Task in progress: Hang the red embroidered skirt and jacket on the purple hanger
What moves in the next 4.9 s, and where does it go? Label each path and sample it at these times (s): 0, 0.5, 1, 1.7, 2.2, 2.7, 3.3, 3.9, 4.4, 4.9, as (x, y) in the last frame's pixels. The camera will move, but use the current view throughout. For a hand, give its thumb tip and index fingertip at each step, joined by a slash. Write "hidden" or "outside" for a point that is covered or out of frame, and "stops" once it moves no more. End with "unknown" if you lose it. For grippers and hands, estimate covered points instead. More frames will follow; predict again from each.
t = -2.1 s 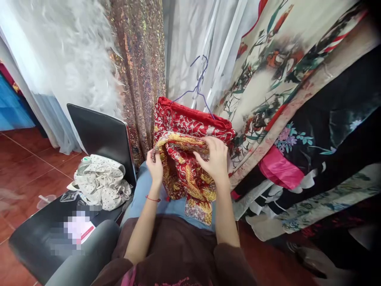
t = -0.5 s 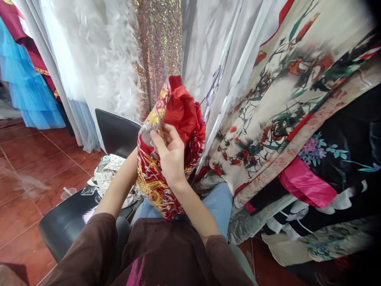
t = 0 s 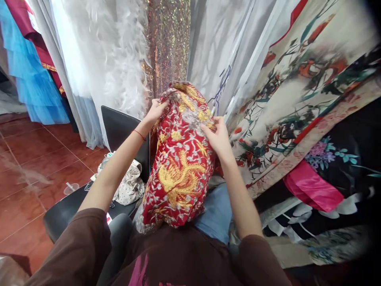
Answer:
red and gold embroidered jacket: (177, 159) (203, 138) (195, 146) (182, 148) (180, 129) (132, 91) (141, 131) (130, 135) stops
red embroidered skirt: (187, 148) (187, 148) (187, 148) (187, 148) (187, 148) (187, 148) (187, 148) (201, 152) (215, 158) (216, 157)
left hand: (173, 99)/(165, 98) (179, 102)/(183, 93) (171, 94)/(176, 93) (194, 88)/(193, 88) (163, 111)/(163, 109) (115, 63)/(112, 68) (118, 152)/(128, 141) (173, 115)/(176, 113) (196, 108)/(194, 114) (195, 112)/(194, 117)
right hand: (201, 124)/(207, 117) (233, 111)/(237, 116) (215, 132)/(213, 124) (199, 105)/(204, 90) (184, 96)/(185, 92) (140, 84)/(134, 75) (137, 161)/(136, 156) (182, 151)/(182, 150) (193, 130)/(195, 133) (187, 134)/(186, 139)

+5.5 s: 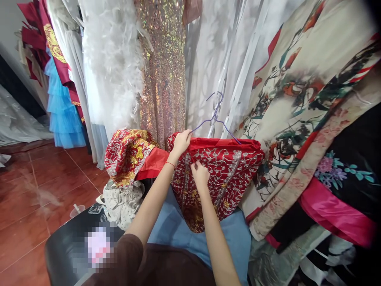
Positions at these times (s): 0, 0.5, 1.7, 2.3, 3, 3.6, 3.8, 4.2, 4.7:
left hand: (191, 133)/(193, 135) (190, 135)/(194, 135) (192, 136)/(194, 136) (192, 136)/(193, 136) (186, 138)/(193, 132) (184, 142)/(193, 133) (185, 143)/(194, 132) (188, 139)/(193, 132) (186, 139)/(191, 131)
right hand: (193, 163)/(193, 165) (196, 188)/(197, 191) (202, 159)/(197, 163) (192, 188)/(194, 191) (187, 148)/(189, 151) (190, 153)/(189, 151) (189, 156)/(190, 158) (193, 150)/(192, 151) (215, 150)/(201, 146)

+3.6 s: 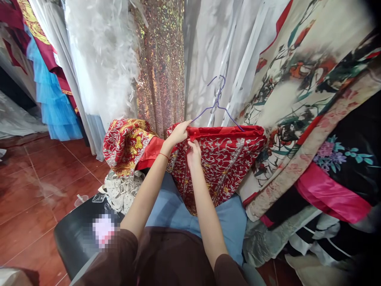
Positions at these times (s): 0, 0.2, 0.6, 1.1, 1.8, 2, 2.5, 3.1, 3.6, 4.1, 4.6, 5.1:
left hand: (184, 131)/(194, 121) (185, 132)/(194, 121) (188, 128)/(193, 121) (186, 128)/(191, 120) (186, 128)/(192, 121) (186, 128)/(192, 122) (192, 129)/(192, 125) (194, 126)/(191, 127) (191, 121)/(188, 126) (193, 123)/(190, 126) (194, 122)/(190, 126) (187, 125)/(188, 124)
right hand: (190, 142)/(190, 140) (190, 145)/(190, 148) (193, 138)/(192, 140) (216, 138)/(202, 135) (256, 163)/(246, 161) (215, 151)/(212, 151) (189, 133)/(188, 135) (188, 133)/(191, 135) (185, 136)/(185, 141) (186, 154)/(184, 157) (187, 169)/(186, 173) (226, 132)/(230, 129)

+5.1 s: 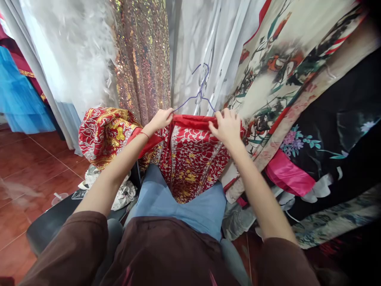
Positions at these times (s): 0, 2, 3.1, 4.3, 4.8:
red embroidered skirt: (193, 155) (194, 162) (194, 166) hidden (134, 75)
left hand: (172, 115)/(174, 114) (163, 127)/(162, 125) (185, 144)/(179, 144) unknown
right hand: (210, 122)/(213, 119) (239, 146)/(242, 145) (222, 146)/(222, 145) unknown

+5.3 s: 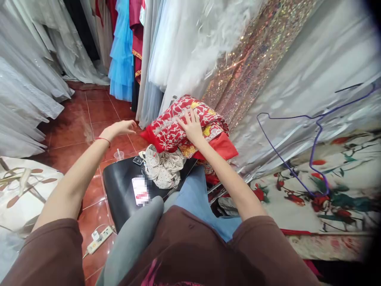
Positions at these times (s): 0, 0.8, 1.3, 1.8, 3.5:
red and gold embroidered jacket: (211, 141) (208, 147) (194, 141) stops
red embroidered skirt: (179, 126) (182, 121) (185, 119) (186, 123) (279, 150)
left hand: (137, 130)/(137, 126) (237, 122)/(233, 116) (226, 131)/(222, 121) (178, 141)/(170, 123) (201, 121)/(173, 101)
right hand: (182, 127)/(175, 116) (230, 155)/(224, 154) (250, 154)/(244, 154) (210, 129)/(208, 117) (349, 137)/(339, 134)

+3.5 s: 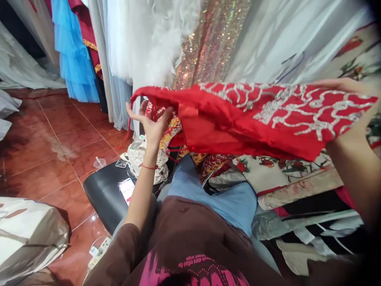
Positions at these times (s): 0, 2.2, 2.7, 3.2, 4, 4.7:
red embroidered skirt: (244, 123) (247, 164) (242, 167) (247, 165) (246, 177) (240, 169)
purple wire hanger: (289, 68) (289, 68) (289, 68) (289, 68) (269, 108) (257, 108)
right hand: (292, 100)/(286, 99) (284, 150)/(288, 156) (289, 150)/(295, 157) (306, 134)/(313, 136) (306, 142)/(298, 134) (286, 176)/(279, 176)

